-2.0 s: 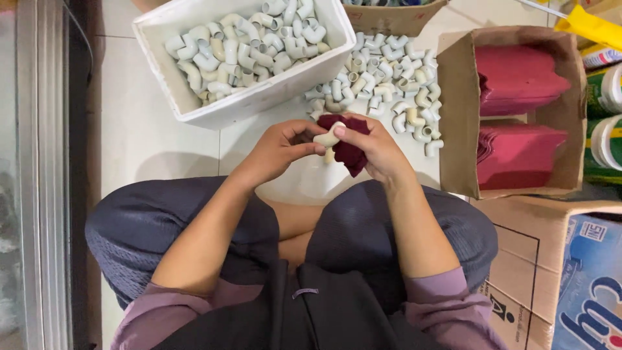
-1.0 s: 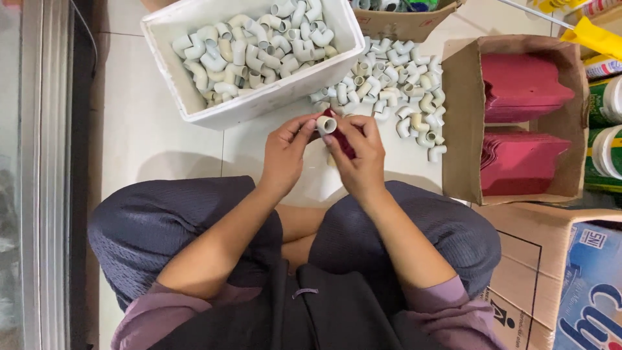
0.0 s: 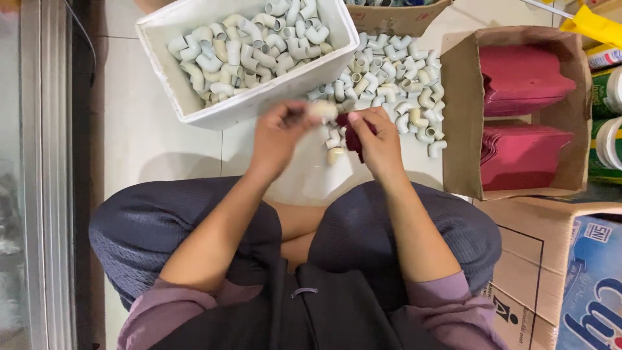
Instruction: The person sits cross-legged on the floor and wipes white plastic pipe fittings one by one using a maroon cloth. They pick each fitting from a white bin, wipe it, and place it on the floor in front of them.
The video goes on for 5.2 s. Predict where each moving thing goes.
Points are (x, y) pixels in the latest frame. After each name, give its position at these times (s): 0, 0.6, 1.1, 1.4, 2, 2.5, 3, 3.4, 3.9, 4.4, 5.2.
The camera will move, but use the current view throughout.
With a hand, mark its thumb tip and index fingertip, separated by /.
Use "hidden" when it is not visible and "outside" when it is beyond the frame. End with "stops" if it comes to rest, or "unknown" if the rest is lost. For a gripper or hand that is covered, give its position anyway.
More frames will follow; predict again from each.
maroon cloth: (354, 135) (394, 116) (382, 113) (446, 110) (470, 102) (422, 113) (340, 138) (332, 128) (343, 144) (338, 136) (354, 143)
white plastic elbow fitting: hidden hidden hidden hidden hidden (351, 126) (318, 136) (305, 118) (320, 121) (320, 127) (335, 136)
left hand: (318, 118)/(309, 107) (365, 118)/(364, 98) (328, 154)/(333, 143) (387, 118)/(386, 106) (380, 114)/(393, 95) (355, 115)/(347, 122) (313, 122)/(313, 136) (289, 103)/(303, 120) (321, 123)/(320, 116) (331, 139)/(314, 122) (340, 149)/(330, 133)
right hand: (354, 116)/(350, 119) (400, 93)/(393, 92) (393, 92)/(385, 95) (470, 84)/(465, 87) (496, 81)/(490, 83) (430, 89)/(424, 94) (329, 130)/(332, 126) (323, 135)/(320, 128) (320, 136)/(328, 132) (336, 131)/(327, 120) (336, 129)/(347, 139)

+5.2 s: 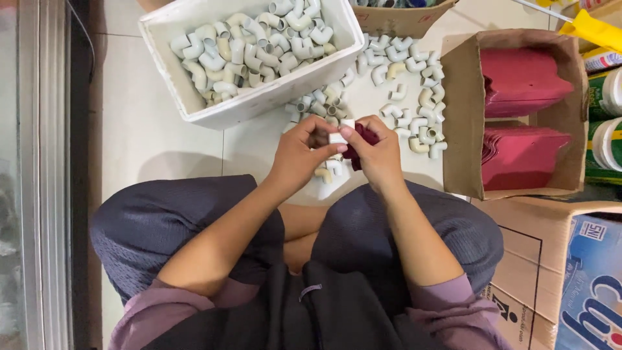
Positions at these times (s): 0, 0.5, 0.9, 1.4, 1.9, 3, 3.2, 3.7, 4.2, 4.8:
maroon cloth: (360, 142) (367, 115) (407, 116) (403, 114) (368, 112) (353, 136) (354, 138) (349, 137) (343, 134) (350, 139)
white plastic elbow fitting: (340, 135) (330, 110) hidden hidden hidden hidden hidden hidden hidden hidden
cream plastic elbow fitting: hidden hidden hidden hidden (338, 124) (331, 128) (329, 120) (330, 119) (326, 116) (334, 120)
left hand: (345, 148)/(336, 132) (313, 107)/(323, 117) (327, 98)/(330, 96) (321, 127)/(321, 122) (339, 133)/(330, 122) (328, 128)/(333, 125) (330, 124)/(332, 120) (320, 120)/(319, 106) (332, 130)/(325, 114) (336, 139)/(331, 129)
right hand: (342, 128)/(352, 138) (367, 113)/(363, 111) (421, 93)/(406, 98) (414, 93)/(399, 97) (365, 107)/(367, 101) (331, 139)/(339, 127) (327, 143)/(336, 127) (328, 140)/(337, 120) (343, 133)/(341, 108) (343, 129)/(341, 114)

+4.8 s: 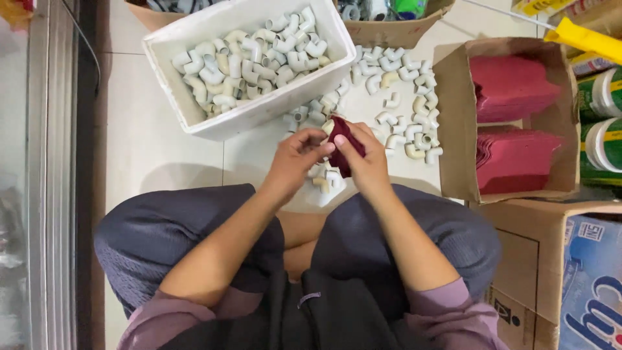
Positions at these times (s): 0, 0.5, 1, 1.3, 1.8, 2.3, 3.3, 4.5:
maroon cloth: (344, 146) (364, 142) (383, 132) (395, 117) (366, 125) (360, 125) (352, 147) (349, 139)
cream plastic elbow fitting: (328, 128) (331, 138) (302, 80) hidden hidden hidden hidden hidden
white plastic elbow fitting: hidden hidden (299, 164) (299, 164) (311, 148) (323, 132) (341, 145) (309, 120)
left hand: (331, 147)/(327, 137) (324, 139)/(318, 131) (299, 83)/(292, 71) (311, 111)/(299, 116) (299, 161)/(292, 155) (318, 137)/(318, 137) (335, 150)/(336, 144) (304, 116)/(308, 111)
right hand: (337, 137)/(335, 123) (353, 127)/(352, 121) (385, 111)/(384, 120) (380, 122)/(397, 103) (357, 127)/(365, 113) (351, 114)/(358, 110) (356, 118)/(335, 114) (334, 140)/(337, 132)

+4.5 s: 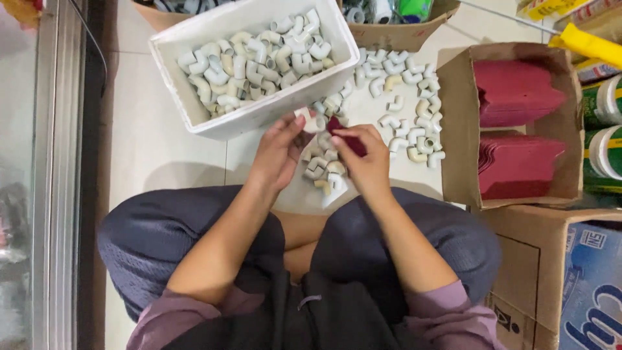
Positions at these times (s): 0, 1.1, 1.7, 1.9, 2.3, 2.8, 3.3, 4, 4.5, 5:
maroon cloth: (348, 139) (338, 146) (342, 140) (359, 133) (396, 119) (358, 129) (317, 123) (341, 144) (343, 142) (354, 137)
white plastic elbow fitting: (309, 120) (334, 136) (326, 140) (314, 118) hidden hidden hidden hidden hidden hidden
white plastic elbow fitting: hidden hidden hidden hidden (303, 139) (297, 136) (304, 133) (320, 128) (322, 133) (323, 125)
left hand: (304, 115)/(308, 111) (325, 139)/(328, 137) (320, 131)/(326, 131) (303, 114)/(310, 117) (316, 91)/(318, 101) (291, 139)/(282, 135) (320, 137)/(314, 127) (327, 135)/(320, 126) (333, 140)/(327, 119) (323, 132)/(318, 120)
right hand: (334, 139)/(337, 131) (344, 135)/(336, 123) (322, 146)/(333, 131) (343, 132)/(353, 128) (387, 110)/(402, 104) (346, 126)/(354, 117) (326, 137)/(316, 118) (323, 138)/(332, 134) (325, 138)/(334, 129) (342, 133)/(348, 120)

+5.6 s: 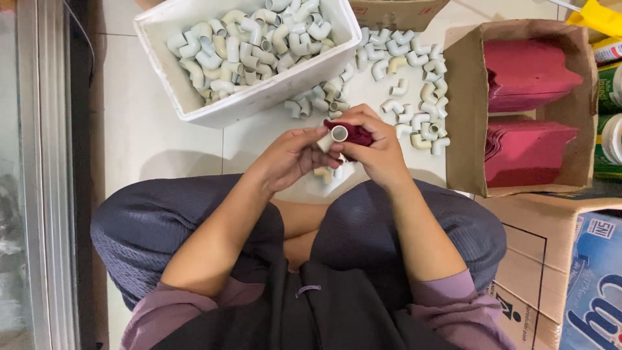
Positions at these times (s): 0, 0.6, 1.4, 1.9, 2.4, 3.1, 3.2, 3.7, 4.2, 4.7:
maroon cloth: (353, 135) (354, 142) (366, 128) (338, 121) (353, 136) (352, 132) (349, 131) (344, 140) (359, 139) (369, 128)
white plastic elbow fitting: (332, 137) (316, 104) hidden hidden hidden hidden hidden hidden hidden hidden
cream plastic elbow fitting: hidden hidden hidden (323, 117) (340, 120) (334, 113) (333, 111) (323, 108) (343, 130) hidden
left hand: (326, 129)/(339, 139) (316, 113)/(308, 101) (305, 143)/(299, 140) (332, 123)/(320, 116) (341, 132)/(335, 114) (335, 121)/(332, 115) (333, 122)/(329, 112) (322, 109)/(328, 106) (343, 140)/(341, 122) (306, 103)/(304, 96)
right hand: (329, 147)/(333, 123) (343, 131)/(349, 124) (359, 111)/(363, 105) (344, 113)/(336, 106) (356, 111)/(345, 101) (334, 131)/(346, 115) (331, 130)/(344, 114) (324, 136)/(328, 129) (355, 115)/(344, 130) (373, 102)/(363, 116)

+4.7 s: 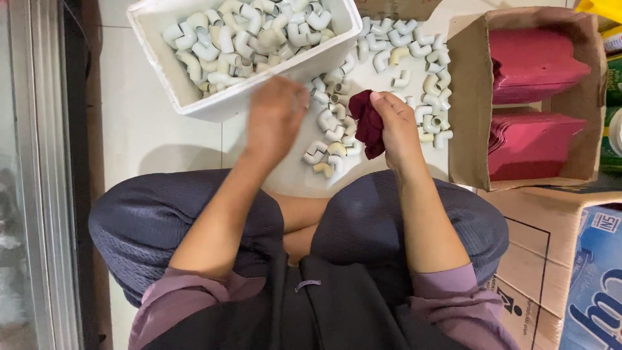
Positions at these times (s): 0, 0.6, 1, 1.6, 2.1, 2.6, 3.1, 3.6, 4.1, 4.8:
maroon cloth: (368, 122) (366, 121) (320, 109) (324, 130) (340, 118) (342, 124) (338, 130) (369, 119) (368, 112) (341, 113)
white plastic elbow fitting: (317, 148) (318, 146) (318, 133) (318, 101) (319, 103) (323, 112) (320, 123) (259, 104) (198, 85) (198, 85)
white plastic elbow fitting: (311, 158) (311, 158) (311, 158) (311, 158) (311, 158) (311, 158) (311, 158) (311, 158) (318, 163) (331, 115)
left hand: (304, 97)/(302, 90) (310, 150)/(309, 143) (328, 123)/(317, 116) (322, 107)/(313, 95) (313, 101)/(312, 92) (323, 118)/(332, 110) (311, 102)/(324, 116) (205, 68)/(252, 61) (313, 167)/(310, 162) (325, 113)/(335, 114)
right hand: (373, 95)/(362, 110) (375, 95)/(366, 106) (322, 121)/(317, 102) (322, 129)/(322, 118) (358, 105)/(343, 95) (327, 123)/(337, 112) (330, 119)/(328, 101) (377, 86)/(366, 91) (368, 101)/(369, 94) (351, 105)/(335, 92)

